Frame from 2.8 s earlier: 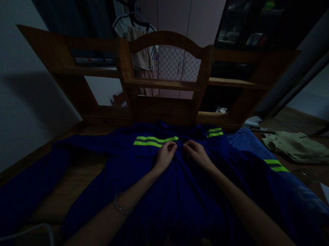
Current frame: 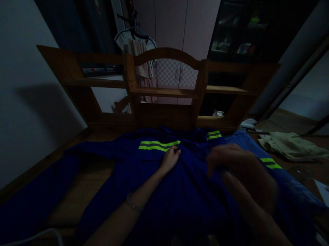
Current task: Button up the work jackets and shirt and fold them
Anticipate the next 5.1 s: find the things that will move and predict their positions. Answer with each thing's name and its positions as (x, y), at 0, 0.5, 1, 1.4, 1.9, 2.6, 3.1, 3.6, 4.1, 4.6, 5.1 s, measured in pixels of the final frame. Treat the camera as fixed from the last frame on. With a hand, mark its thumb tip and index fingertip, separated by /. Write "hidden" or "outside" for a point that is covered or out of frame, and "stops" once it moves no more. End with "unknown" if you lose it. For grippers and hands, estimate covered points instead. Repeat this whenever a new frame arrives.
blue work jacket with reflective stripes: (179, 179) (177, 184) (181, 190) (183, 191) (184, 189) (186, 187) (185, 185) stops
left hand: (181, 151)/(180, 152) (180, 152)/(180, 151) (190, 167)/(184, 156) (182, 182)/(185, 174) (183, 184)/(185, 183) (187, 183)/(188, 179) (187, 183)/(188, 180) (186, 182)/(187, 178) (188, 179)/(186, 178) (186, 179)/(183, 182) (184, 180)/(181, 177)

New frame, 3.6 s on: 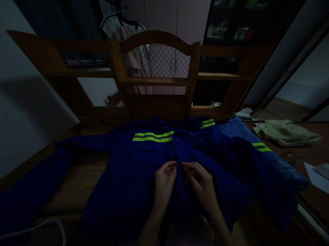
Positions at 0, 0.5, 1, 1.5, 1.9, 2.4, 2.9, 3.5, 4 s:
left hand: (177, 166)/(178, 164) (179, 163)/(177, 163) (177, 164)/(174, 167) (175, 164)/(173, 163) (174, 165)/(172, 162) (174, 165)/(172, 161) (179, 168)/(173, 159) (178, 169)/(177, 160) (179, 169)/(178, 161)

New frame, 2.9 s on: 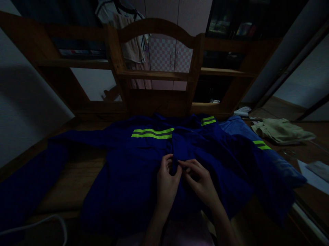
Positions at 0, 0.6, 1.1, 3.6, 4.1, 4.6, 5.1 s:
left hand: (180, 165)/(174, 156) (179, 166)/(178, 157) (181, 166)/(179, 158) (113, 171)/(112, 162) (99, 153)/(106, 145) (116, 150)/(111, 140) (171, 174)/(172, 160)
right hand: (186, 172)/(180, 161) (186, 168)/(182, 160) (187, 167)/(183, 161) (233, 147)/(237, 148) (235, 107)/(233, 104) (217, 128)/(221, 119) (191, 186)/(183, 173)

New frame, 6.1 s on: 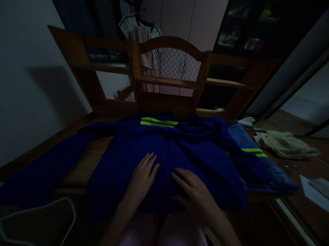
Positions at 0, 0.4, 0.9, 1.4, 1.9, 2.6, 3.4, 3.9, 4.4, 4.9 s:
blue work jacket with reflective stripes: (170, 159) (169, 158) (169, 159) (173, 158) (174, 161) (176, 158) stops
left hand: (159, 166)/(159, 157) (170, 146)/(172, 138) (168, 144)/(171, 140) (166, 134)/(168, 129) (179, 139)/(177, 140) (181, 143)/(175, 143) (180, 142)/(174, 143) (179, 142)/(177, 141) stops
right hand: (179, 196)/(174, 175) (219, 187)/(217, 179) (192, 202)/(183, 195) unknown

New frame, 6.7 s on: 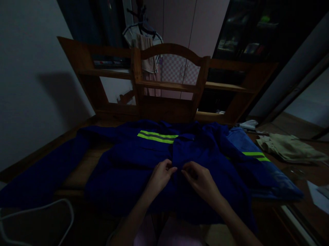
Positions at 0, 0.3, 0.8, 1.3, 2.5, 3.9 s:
right hand: (184, 171)/(184, 171) (179, 170)/(181, 172) (183, 168)/(182, 171) (181, 174)/(178, 175) (184, 173)/(180, 175) (190, 167)/(185, 168)

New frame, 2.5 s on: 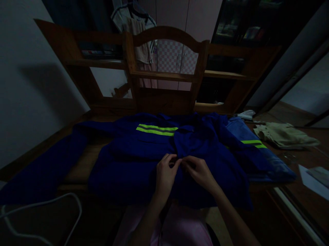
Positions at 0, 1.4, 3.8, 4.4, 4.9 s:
left hand: (180, 160)/(179, 158) (177, 159)/(177, 158) (157, 170)/(159, 171) (181, 137)/(181, 128) (180, 138)/(181, 131)
right hand: (185, 163)/(181, 164) (191, 157)/(186, 158) (189, 135)/(187, 125) (223, 144)/(222, 137) (246, 149)/(250, 144)

